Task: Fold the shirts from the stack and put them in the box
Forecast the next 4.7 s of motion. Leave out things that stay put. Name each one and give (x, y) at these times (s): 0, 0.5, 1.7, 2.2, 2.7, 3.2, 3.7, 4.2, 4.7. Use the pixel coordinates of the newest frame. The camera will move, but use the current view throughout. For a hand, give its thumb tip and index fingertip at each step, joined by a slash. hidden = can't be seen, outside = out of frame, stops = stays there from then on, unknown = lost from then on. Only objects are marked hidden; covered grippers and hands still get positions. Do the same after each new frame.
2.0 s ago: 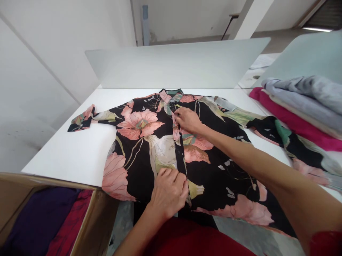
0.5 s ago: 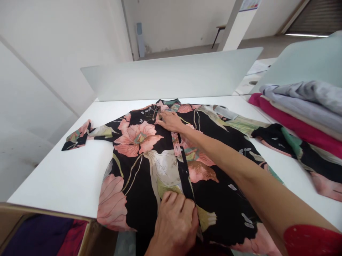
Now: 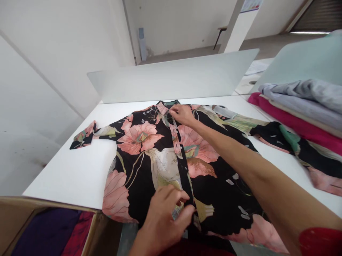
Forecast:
black floral shirt: (180, 156) (177, 157) (175, 160) (174, 161) (175, 159) (175, 162) (177, 160) (181, 156) (182, 156)
left hand: (187, 202)/(189, 204) (160, 117)/(161, 115) (165, 111)/(164, 112) (166, 112)/(165, 112) (166, 115)/(170, 114) stops
right hand: (171, 111)/(168, 114) (174, 114)/(174, 108) (174, 114)/(175, 110) (174, 114)/(175, 110) (175, 114)/(175, 110) (175, 114)/(175, 110) (176, 115)/(175, 110) (177, 133)/(185, 137) (176, 131)/(184, 135)

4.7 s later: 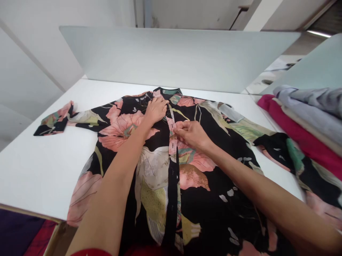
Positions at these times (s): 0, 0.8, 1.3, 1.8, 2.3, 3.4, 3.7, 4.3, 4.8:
left hand: (165, 106)/(169, 104) (169, 108)/(169, 102) (168, 102)/(169, 105) (168, 102)/(169, 103) (167, 103)/(169, 101) (165, 104)/(164, 101) (165, 105)/(164, 103) (165, 107)/(166, 105) (162, 106)/(163, 101)
right hand: (172, 129)/(180, 135) (175, 135)/(180, 138) (175, 135)/(180, 139) (173, 113)/(173, 118) (172, 114)/(171, 116) (172, 116)/(171, 118) stops

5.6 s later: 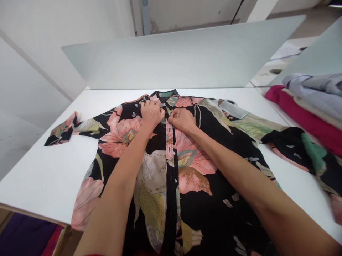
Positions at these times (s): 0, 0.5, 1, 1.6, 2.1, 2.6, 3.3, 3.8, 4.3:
left hand: (160, 108)/(159, 105) (165, 107)/(168, 103) (164, 108)/(165, 107) (164, 109)/(165, 107) stops
right hand: (170, 120)/(171, 120) (170, 120)/(170, 120) (171, 120)/(171, 120) (171, 119)/(171, 120) (170, 119)/(171, 120) (171, 116)/(170, 117) (173, 99)/(169, 95) (171, 98)/(169, 100) (173, 98)/(170, 100)

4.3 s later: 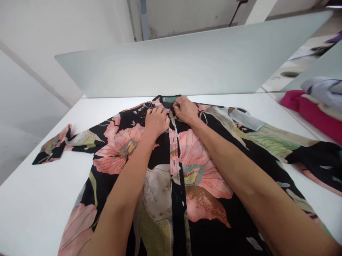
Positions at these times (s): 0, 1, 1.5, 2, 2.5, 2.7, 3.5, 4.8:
black floral shirt: (176, 175) (176, 174) (176, 185) (176, 176) (182, 206) (182, 206) (181, 197) (180, 201)
left hand: (166, 116)/(167, 113) (168, 116)/(169, 112) (163, 127)/(163, 126) (174, 149)/(172, 134) (175, 162)/(178, 149) (186, 206)/(185, 188) outside outside
right hand: (176, 107)/(173, 108) (180, 106)/(179, 101) (210, 145)/(202, 139) (237, 197)/(218, 177) outside/(243, 242) outside outside outside

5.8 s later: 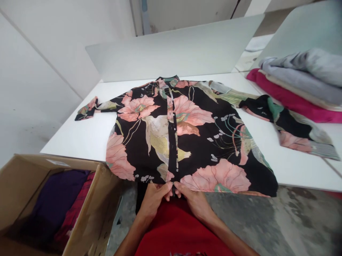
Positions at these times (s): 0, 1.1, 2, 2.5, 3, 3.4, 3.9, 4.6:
left hand: (174, 181)/(169, 193) (169, 184)/(170, 185) (176, 184)/(174, 187) (172, 184)/(173, 181) (170, 185)/(171, 187) (170, 185)/(171, 184) (171, 183)/(170, 192) (172, 183)/(170, 178)
right hand: (175, 181)/(178, 194) (187, 183)/(185, 181) (172, 180)/(173, 182) (173, 180)/(175, 179) (173, 179)/(177, 184) (174, 181)/(175, 179) (170, 183)/(172, 182) (174, 185)/(177, 193)

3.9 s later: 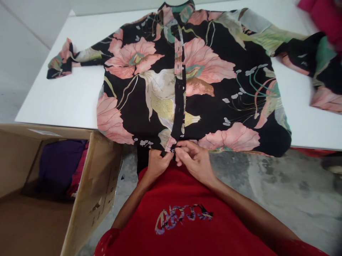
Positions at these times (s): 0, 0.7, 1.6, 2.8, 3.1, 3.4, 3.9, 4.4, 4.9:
black floral shirt: (180, 78) (179, 78) (178, 78) (177, 80) (177, 80) (178, 79) (179, 79) (178, 84) (176, 84)
left hand: (172, 149)/(171, 156) (174, 149)/(172, 145) (169, 150)/(170, 156) (176, 148)/(174, 150) (177, 148)/(176, 148) (176, 148)/(175, 148) (176, 148)/(173, 148) (172, 156)/(173, 155) (183, 90)/(184, 97)
right hand: (174, 149)/(174, 148) (178, 151)/(180, 158) (173, 146)/(175, 153) (175, 54)/(180, 55) (175, 56)/(179, 52) (177, 51)/(181, 52) (180, 54)/(182, 56) (181, 50)/(179, 47) (180, 53)/(178, 54)

